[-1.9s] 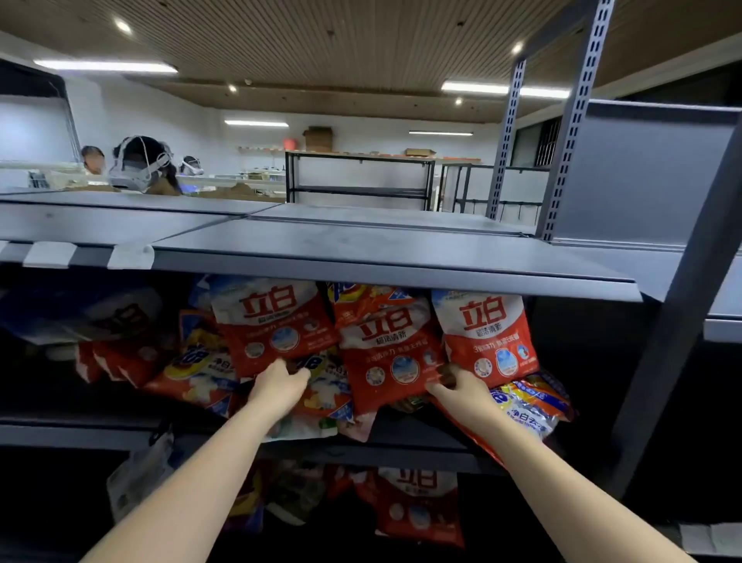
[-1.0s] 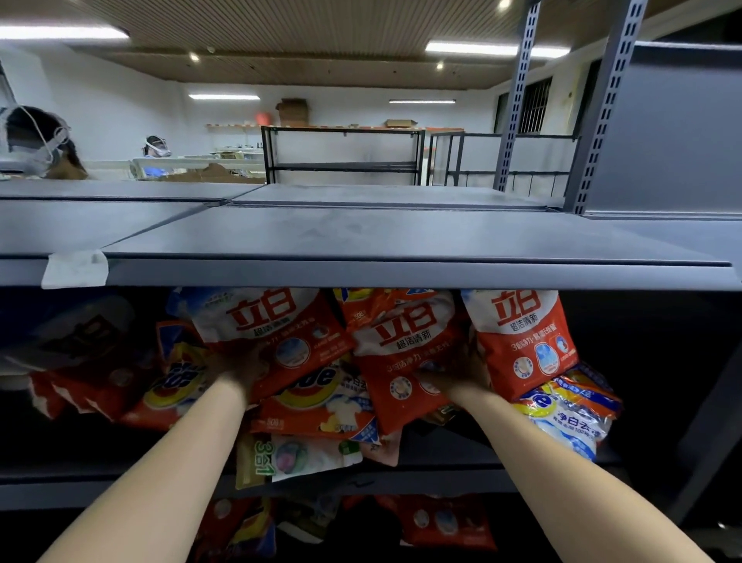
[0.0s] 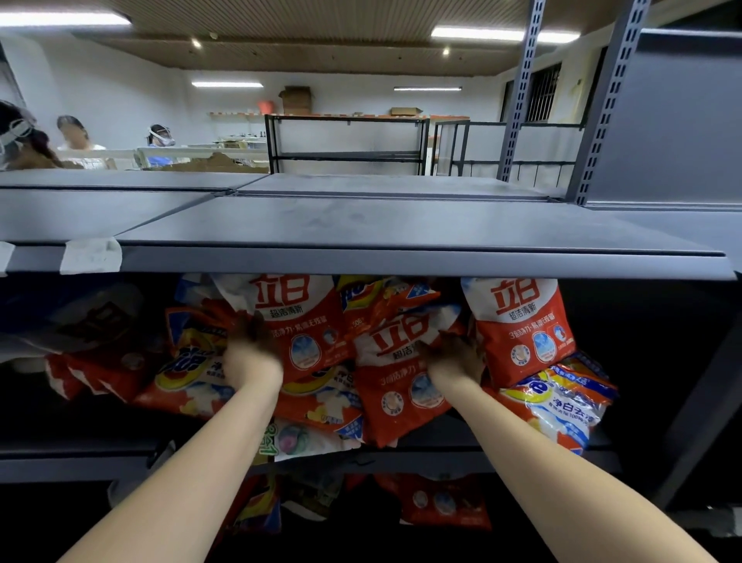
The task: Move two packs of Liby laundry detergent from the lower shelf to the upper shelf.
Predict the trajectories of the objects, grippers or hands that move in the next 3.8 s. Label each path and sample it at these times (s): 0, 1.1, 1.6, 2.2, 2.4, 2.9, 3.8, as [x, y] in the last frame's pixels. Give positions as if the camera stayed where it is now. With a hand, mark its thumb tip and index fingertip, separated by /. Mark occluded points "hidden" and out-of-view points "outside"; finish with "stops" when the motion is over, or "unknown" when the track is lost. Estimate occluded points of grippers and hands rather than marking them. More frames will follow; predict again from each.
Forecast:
red, white and blue Liby detergent bag: [285, 316] [317, 364] [365, 383] [638, 468] outside outside outside
red, white and blue Liby detergent bag: [406, 367] [459, 397] [559, 426] outside outside hidden outside
left hand: [252, 317]/[243, 319] [276, 363]/[277, 369] [309, 370]/[320, 396] [546, 422]/[563, 457] [687, 432]/[693, 465] outside outside
right hand: [417, 337]/[433, 335] [486, 366]/[496, 394] [597, 392]/[581, 416] outside outside unknown

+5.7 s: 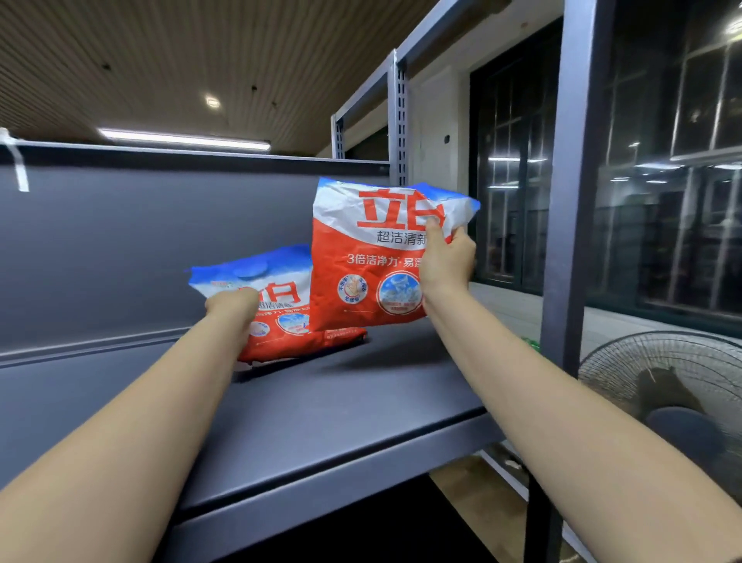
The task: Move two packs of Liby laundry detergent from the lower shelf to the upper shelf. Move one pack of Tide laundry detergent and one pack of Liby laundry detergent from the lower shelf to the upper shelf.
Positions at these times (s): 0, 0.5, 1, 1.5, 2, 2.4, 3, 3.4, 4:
red, white and blue Liby detergent bag: [276, 306] [260, 309] stops
red, white and blue Liby detergent bag: [385, 255] [354, 310] [345, 309] stops
left hand: [252, 297]/[239, 302] [304, 310]/[292, 313] [271, 322]/[271, 334] [160, 387]/[167, 394] outside unknown
right hand: [432, 213]/[423, 223] [376, 299]/[388, 270] [363, 316]/[375, 304] [328, 367]/[325, 360] outside outside unknown

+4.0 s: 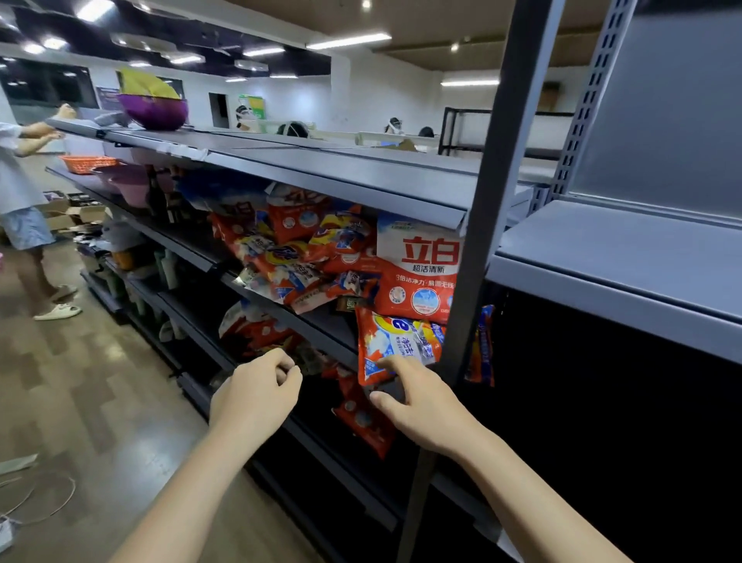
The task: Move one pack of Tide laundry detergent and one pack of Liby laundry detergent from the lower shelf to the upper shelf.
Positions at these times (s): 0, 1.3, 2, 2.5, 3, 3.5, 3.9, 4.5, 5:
orange Tide detergent bag: hidden [324, 232] hidden hidden [310, 236] [278, 246] [279, 255] [588, 385] outside
Liby detergent bag with carry handle: hidden [409, 264] [420, 279] [408, 276] [389, 271] [358, 292] [379, 353] hidden hidden
left hand: [291, 363]/[295, 369] [303, 250]/[301, 254] unknown
right hand: [370, 388]/[372, 357] [394, 282]/[406, 279] [421, 287]/[448, 294] [432, 275]/[437, 282] [417, 275]/[414, 286] [377, 306]/[378, 327] [392, 410]/[392, 434] unknown

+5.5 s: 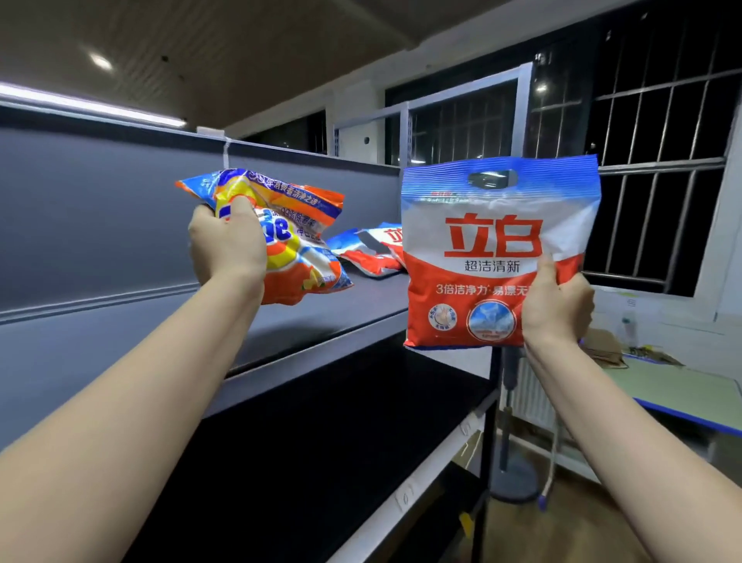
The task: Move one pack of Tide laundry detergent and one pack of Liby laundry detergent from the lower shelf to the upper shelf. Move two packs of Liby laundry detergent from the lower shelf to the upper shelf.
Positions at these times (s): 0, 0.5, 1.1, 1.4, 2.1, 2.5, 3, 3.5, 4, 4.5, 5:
orange Tide detergent bag: [274, 237] [303, 244] [270, 284] [274, 280] [288, 273] stops
Liby detergent bag with carry handle: [493, 253] [443, 228] [386, 212] [358, 238] [361, 237] stops
left hand: [236, 203]/[241, 210] [302, 225]/[298, 223] [284, 269]/[254, 274] [319, 270]/[296, 269] [322, 270]/[314, 269] [343, 270]/[330, 271] [323, 343]/[295, 336] outside unknown
right hand: [553, 252]/[539, 278] [490, 223]/[480, 236] [435, 206]/[428, 217] [398, 235]/[405, 213] [393, 254]/[391, 241] [394, 272]/[385, 260] [375, 327]/[358, 308] outside/[167, 562] unknown

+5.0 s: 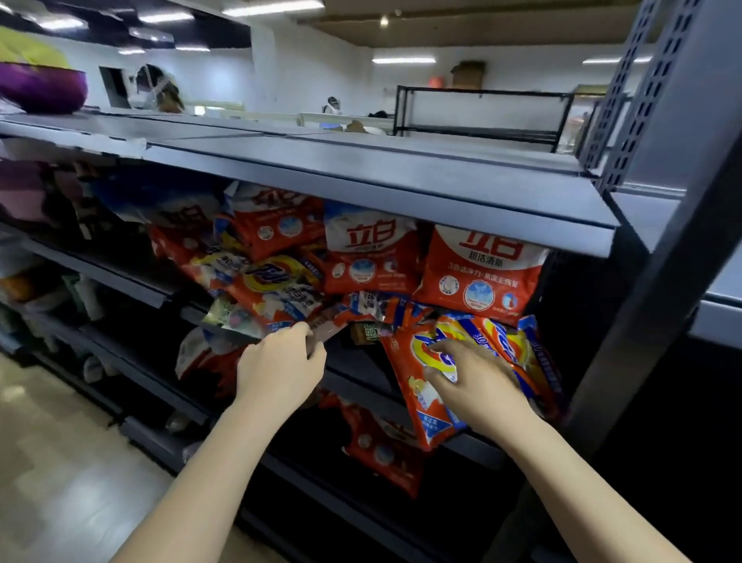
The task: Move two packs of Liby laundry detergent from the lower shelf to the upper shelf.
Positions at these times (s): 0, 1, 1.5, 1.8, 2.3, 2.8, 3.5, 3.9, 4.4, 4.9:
Liby detergent bag with carry handle: [370, 250] [370, 250] [363, 249] [358, 249] [349, 249] [308, 278] [431, 398] outside hidden hidden
Liby detergent bag with carry handle: [482, 272] [482, 272] [476, 275] [470, 279] [472, 280] [444, 337] hidden hidden hidden hidden
left hand: [321, 330]/[310, 324] [351, 265]/[344, 258] unknown
right hand: [424, 362]/[428, 339] [469, 294]/[514, 299] [480, 288]/[500, 293] [483, 280]/[497, 279] [501, 287]/[506, 289] [482, 366]/[474, 386] unknown

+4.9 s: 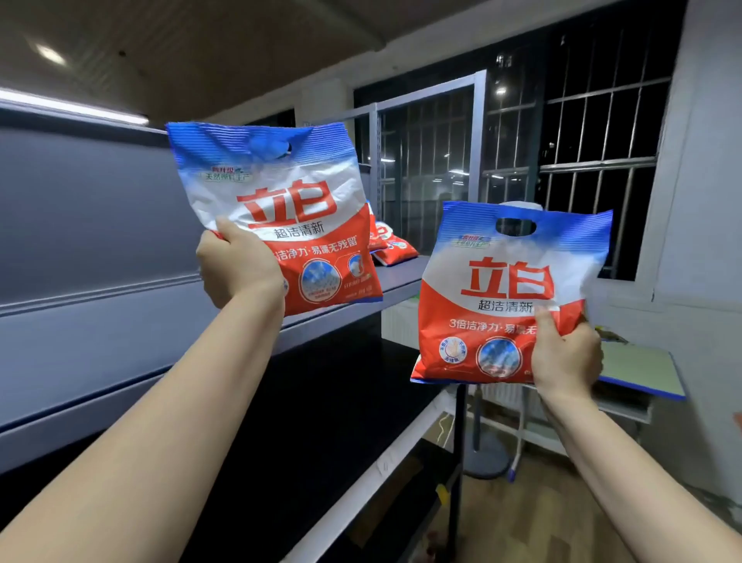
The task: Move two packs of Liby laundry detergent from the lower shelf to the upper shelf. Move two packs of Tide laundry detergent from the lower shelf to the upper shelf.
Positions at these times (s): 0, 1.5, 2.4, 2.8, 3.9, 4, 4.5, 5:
Liby detergent bag with carry handle: [284, 218] [370, 241] [386, 240] [386, 240] hidden hidden hidden hidden
Liby detergent bag with carry handle: [506, 295] [406, 238] [417, 239] [417, 239] hidden hidden hidden hidden
left hand: [211, 224]/[236, 239] [377, 244]/[355, 239] [362, 253]/[354, 261] [327, 302]/[312, 308] unknown
right hand: [544, 302]/[541, 318] [421, 240]/[415, 245] [408, 260]/[399, 251] [384, 300]/[370, 288] outside outside unknown

